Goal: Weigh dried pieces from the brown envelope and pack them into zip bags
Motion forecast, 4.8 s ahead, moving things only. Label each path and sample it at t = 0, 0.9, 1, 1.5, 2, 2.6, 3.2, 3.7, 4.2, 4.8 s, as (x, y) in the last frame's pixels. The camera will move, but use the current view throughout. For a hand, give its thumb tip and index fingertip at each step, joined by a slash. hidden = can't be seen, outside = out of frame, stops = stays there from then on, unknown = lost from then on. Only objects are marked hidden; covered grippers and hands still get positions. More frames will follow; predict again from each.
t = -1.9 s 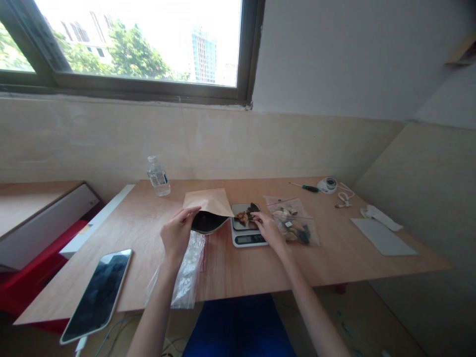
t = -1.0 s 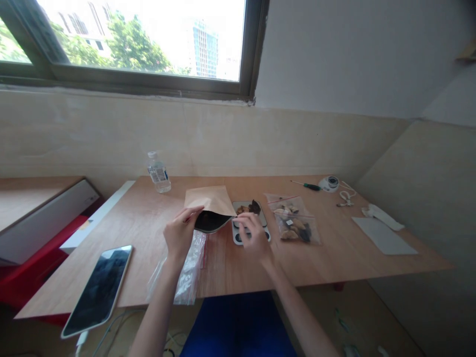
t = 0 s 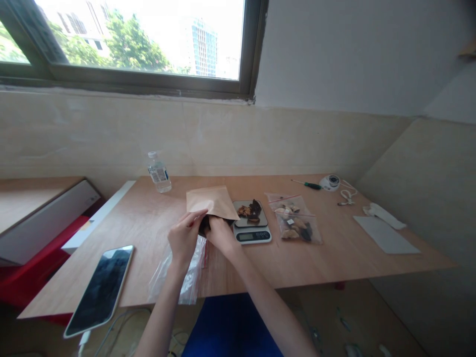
brown paper envelope: (211, 203) (207, 206) (207, 206) (208, 203) (208, 204) (210, 202) (204, 195) stops
clear zip bag: hidden hidden hidden hidden hidden hidden (188, 258) (185, 257) (200, 256) (207, 234)
left hand: (202, 215)/(206, 211) (195, 210)/(198, 206) (195, 210)/(198, 207) (198, 214)/(202, 210) (199, 217)/(204, 213) (200, 214)/(204, 210) (191, 217)/(194, 211) (202, 260)/(198, 267) (219, 247)/(218, 254) (212, 221)/(212, 224)
right hand: (208, 224)/(202, 219) (246, 223)/(238, 220) (245, 224)/(238, 220) (209, 235)/(198, 231) (202, 214)/(194, 209) (203, 225)/(202, 219) (213, 253)/(206, 245) (218, 262)/(209, 259) (222, 247)/(220, 254) (251, 223)/(249, 206)

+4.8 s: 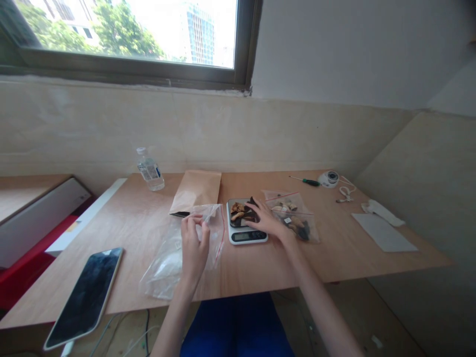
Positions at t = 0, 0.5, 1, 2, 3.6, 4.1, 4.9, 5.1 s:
clear zip bag: (199, 238) (209, 235) (218, 238) (214, 234) (222, 235) (223, 245) (226, 246) (223, 239)
bunch of brown and tan dried pieces: (243, 212) (244, 212) (236, 216) (213, 234) (219, 242) (223, 249) (226, 245) (223, 240)
left hand: (204, 223)/(205, 226) (208, 219)/(210, 223) (210, 223)/(213, 226) (197, 227)/(201, 227) (206, 224)/(210, 226) (211, 227)/(213, 229) (213, 228)/(214, 234) (209, 229)/(213, 231)
right hand: (247, 223)/(245, 205) (259, 210)/(251, 204) (231, 221)/(230, 207) (233, 211)/(228, 203) (240, 209)/(236, 203) (224, 230)/(213, 223) (218, 211)/(216, 203) (229, 225)/(229, 208)

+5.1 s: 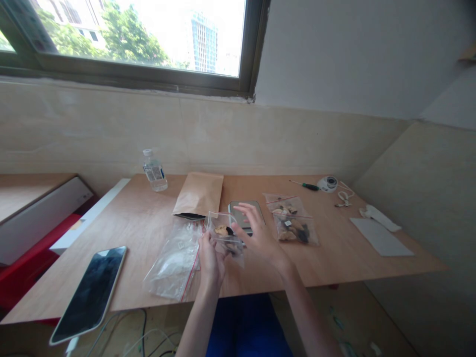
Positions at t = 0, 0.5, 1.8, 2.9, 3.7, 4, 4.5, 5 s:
clear zip bag: (227, 239) (235, 233) (242, 244) (237, 247) (236, 247) (242, 247) (302, 239) (298, 232)
bunch of brown and tan dried pieces: (228, 239) (239, 238) (245, 245) (238, 245) (239, 248) (244, 248) (306, 241) (295, 231)
left hand: (213, 229)/(217, 231) (212, 233)/(214, 233) (216, 233)/(216, 232) (221, 239)/(221, 237) (216, 236)/(218, 236) (217, 236)/(221, 237) (211, 222)/(215, 214) (181, 207)/(189, 201)
right hand: (233, 225)/(233, 209) (253, 227)/(242, 223) (265, 234)/(262, 234) (238, 232)/(237, 240) (243, 234)/(245, 240) (256, 236)/(251, 242) (314, 223)/(308, 222) (291, 234)/(303, 224)

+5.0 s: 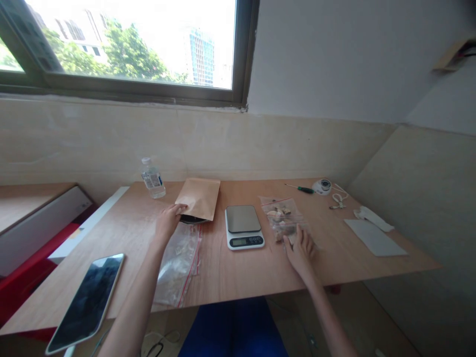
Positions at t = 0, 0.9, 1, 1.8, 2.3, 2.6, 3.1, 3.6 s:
brown paper envelope: (198, 200) (207, 208) stops
handful of brown dried pieces: hidden hidden hidden (206, 226) (205, 224) (232, 226) (243, 215) (246, 217)
left hand: (179, 213)/(187, 207) (202, 220)/(204, 213) (202, 220)/(204, 214) (200, 219)/(203, 214) (200, 216)/(202, 211) (195, 211)/(198, 208) (190, 213)/(193, 210) (191, 214)/(193, 210)

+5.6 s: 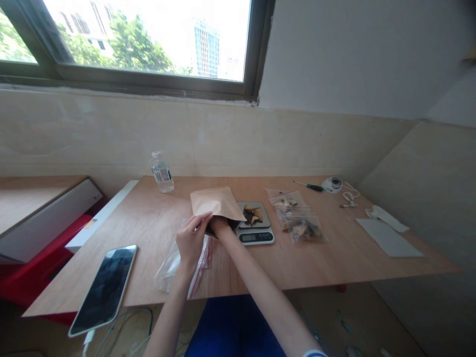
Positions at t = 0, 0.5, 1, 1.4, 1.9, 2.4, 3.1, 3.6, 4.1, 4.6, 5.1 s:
tan dried slice: hidden (214, 227) (256, 220) stops
small pale dried piece: hidden hidden hidden hidden hidden hidden (223, 233) (245, 223) stops
left hand: (209, 218)/(212, 213) (203, 211)/(204, 208) (202, 210)/(203, 207) (206, 212)/(207, 208) (206, 217)/(207, 212) (206, 217)/(207, 212) (204, 212)/(205, 208) (202, 211)/(203, 207) (204, 212)/(206, 208) (206, 216)/(207, 211) (203, 213)/(205, 208)

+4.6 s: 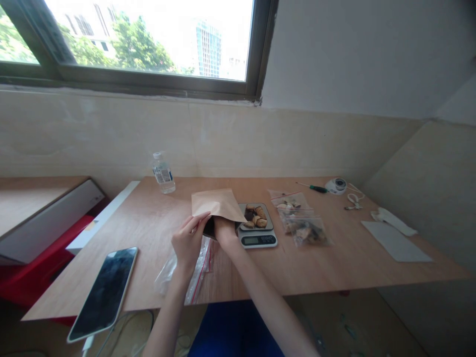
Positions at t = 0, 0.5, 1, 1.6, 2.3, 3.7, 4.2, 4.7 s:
dark round dried slice: hidden (211, 231) (268, 207) (264, 210) stops
right hand: (215, 215)/(208, 204) (217, 232)/(209, 230) (273, 211)/(267, 209) (272, 214)/(263, 208) (245, 237)/(231, 237) (208, 219)/(204, 212) (199, 215)/(201, 207) (202, 215)/(203, 207)

